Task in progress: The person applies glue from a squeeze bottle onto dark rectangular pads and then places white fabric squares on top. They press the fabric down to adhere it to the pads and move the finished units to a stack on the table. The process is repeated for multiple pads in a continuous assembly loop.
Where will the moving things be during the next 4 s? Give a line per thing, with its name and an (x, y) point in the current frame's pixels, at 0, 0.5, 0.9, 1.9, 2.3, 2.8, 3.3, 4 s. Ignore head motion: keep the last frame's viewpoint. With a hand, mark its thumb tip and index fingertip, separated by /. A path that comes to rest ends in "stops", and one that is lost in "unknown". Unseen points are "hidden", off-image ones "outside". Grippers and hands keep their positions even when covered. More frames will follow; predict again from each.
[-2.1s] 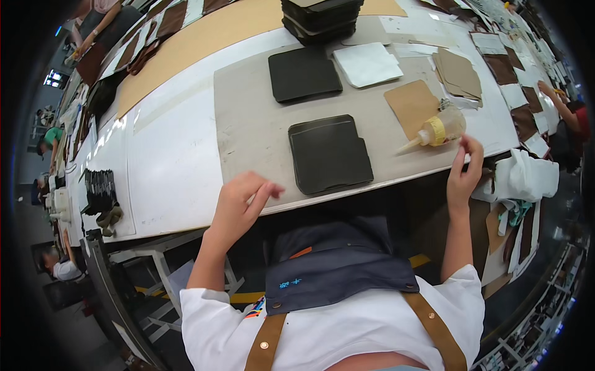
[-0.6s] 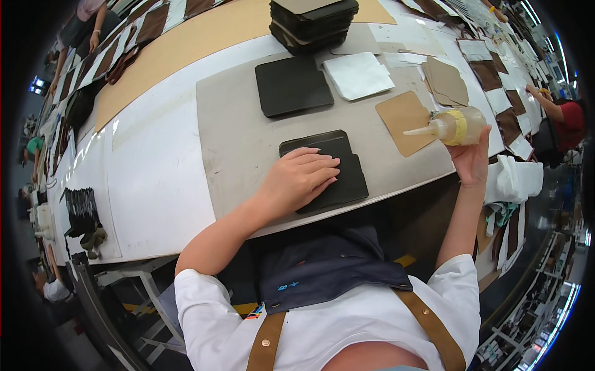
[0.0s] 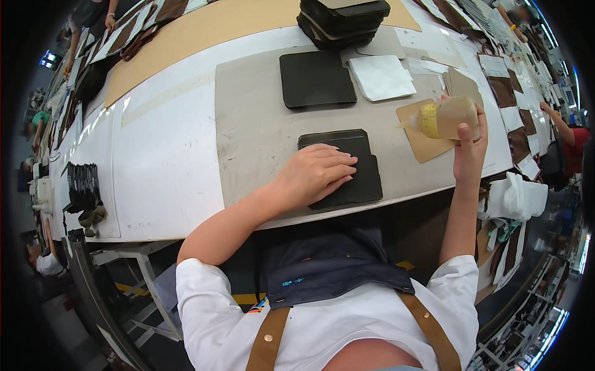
glue squeeze bottle with yellow band: (445, 119) (435, 115) (430, 113) (423, 117) (427, 130) (429, 136) (435, 144) (433, 152)
right hand: (461, 123)/(462, 97) (457, 112)/(449, 95) (453, 106)/(443, 93) (444, 111)/(438, 92) (449, 129)/(444, 100) (451, 141)/(448, 106) (457, 149)/(450, 113) (456, 157)/(448, 121)

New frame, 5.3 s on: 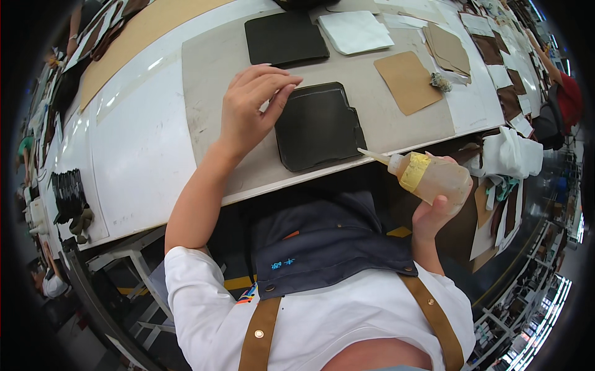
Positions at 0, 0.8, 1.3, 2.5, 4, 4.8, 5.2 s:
glue squeeze bottle with yellow band: (429, 178) (415, 183) (393, 184) (447, 115) (445, 109) stops
white fabric square: (355, 32) (355, 32) (355, 32) (355, 32) (355, 24) (466, 26) (466, 46)
left hand: (288, 84)/(296, 81) (282, 80)/(290, 76) (289, 82)/(296, 77) (282, 78)/(289, 74) (366, 62)/(362, 50) (368, 64)/(365, 48) (340, 58)/(344, 54)
right hand: (441, 197)/(455, 166) (421, 203)/(446, 170) (399, 211)/(423, 166) (464, 125)/(473, 122) (370, 31)/(367, 35) (498, 46)/(492, 44) (496, 54)/(490, 50)

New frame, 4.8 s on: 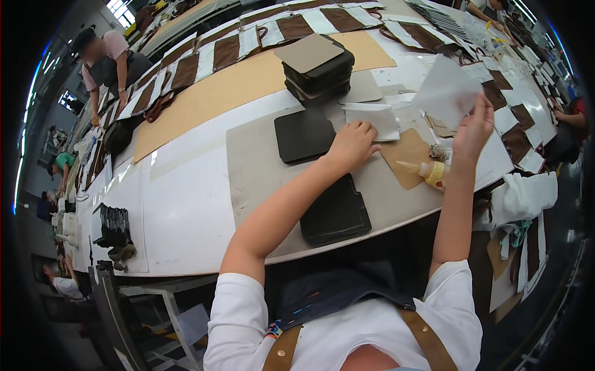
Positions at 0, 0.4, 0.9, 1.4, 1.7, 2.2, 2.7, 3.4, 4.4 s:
white fabric square: (448, 91) (445, 115) (367, 139) (344, 175) (334, 178) (333, 208) (327, 206) stops
left hand: (376, 148)/(372, 132) (353, 145)/(355, 141) (338, 132)/(355, 142) (317, 162)/(336, 167) (307, 166)/(327, 175) (320, 230)/(309, 198) (317, 223)/(312, 205) (317, 224)/(310, 205) (312, 226)/(309, 207)
right hand: (480, 97)/(476, 97) (475, 110)/(470, 107) (346, 177)/(345, 171) (366, 165)/(365, 150) (360, 169)/(357, 162) (358, 203)/(363, 201) (354, 201)/(364, 200) (354, 200)/(360, 192) (355, 201)/(353, 191)

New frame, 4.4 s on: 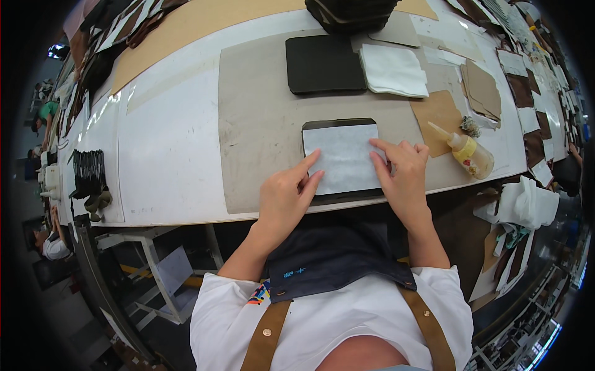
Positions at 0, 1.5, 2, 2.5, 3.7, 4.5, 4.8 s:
white fabric square: (342, 160) (345, 160) (343, 157) (344, 160) (340, 160) (259, 66) (245, 9)
dark rectangular pad: (342, 160) (342, 160) (342, 160) (342, 160) (340, 159) (260, 66) (246, 10)
left hand: (318, 175)/(317, 152) (326, 208)/(335, 163) (336, 237)/(344, 181) (325, 174)/(336, 145) (302, 194)/(308, 189) (227, 64)/(226, 68) (218, 14)/(218, 17)
right hand: (375, 155)/(375, 143) (370, 196)/(376, 147) (354, 232)/(355, 174) (354, 187)/(355, 145) (351, 196)/(355, 190) (389, 163)/(392, 156) (388, 161)/(391, 156)

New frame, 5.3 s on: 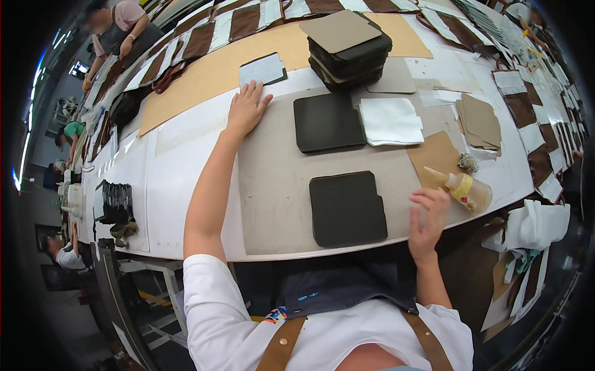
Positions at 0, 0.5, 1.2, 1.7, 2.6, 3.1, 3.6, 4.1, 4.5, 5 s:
glue squeeze bottle with yellow band: (469, 192) (471, 187) (479, 189) (433, 200) (421, 207) (396, 212) (360, 216) (375, 177) (366, 173) (365, 196)
white fabric square: (261, 70) (255, 85) stops
dark rectangular pad: (262, 70) (256, 87) stops
left hand: (270, 97)/(260, 84) (281, 113)/(264, 96) (313, 167)/(313, 147) (304, 164)/(310, 153) (297, 161)/(304, 151) stops
right hand: (412, 206)/(414, 199) (483, 192)/(490, 178) (496, 202)/(497, 174) (431, 206)/(465, 181) (415, 214)/(455, 187) (385, 223)/(429, 193) (350, 231)/(388, 196) (386, 189)/(403, 134) (376, 184)/(387, 130) (379, 207)/(379, 148)

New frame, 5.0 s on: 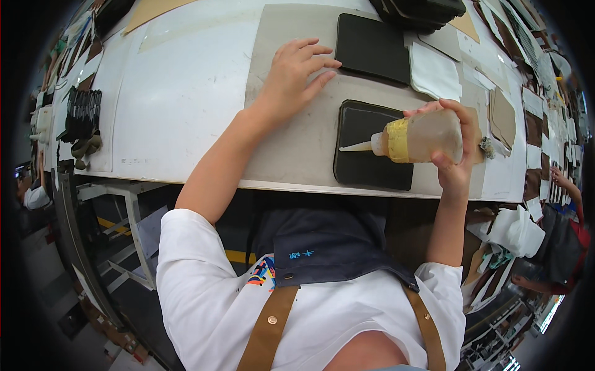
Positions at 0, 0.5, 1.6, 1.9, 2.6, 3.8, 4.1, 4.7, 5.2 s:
glue squeeze bottle with yellow band: (418, 139) (478, 135) (475, 138) (473, 150) (476, 167) (475, 205) (455, 233) (432, 237) (396, 231)
right hand: (434, 157)/(440, 96) (508, 153)/(478, 110) (492, 153)/(492, 110) (486, 169)/(496, 121) (486, 192)/(500, 137) (498, 229)/(489, 188) (459, 250)/(480, 224) (416, 254)/(467, 240) (364, 256)/(435, 234)

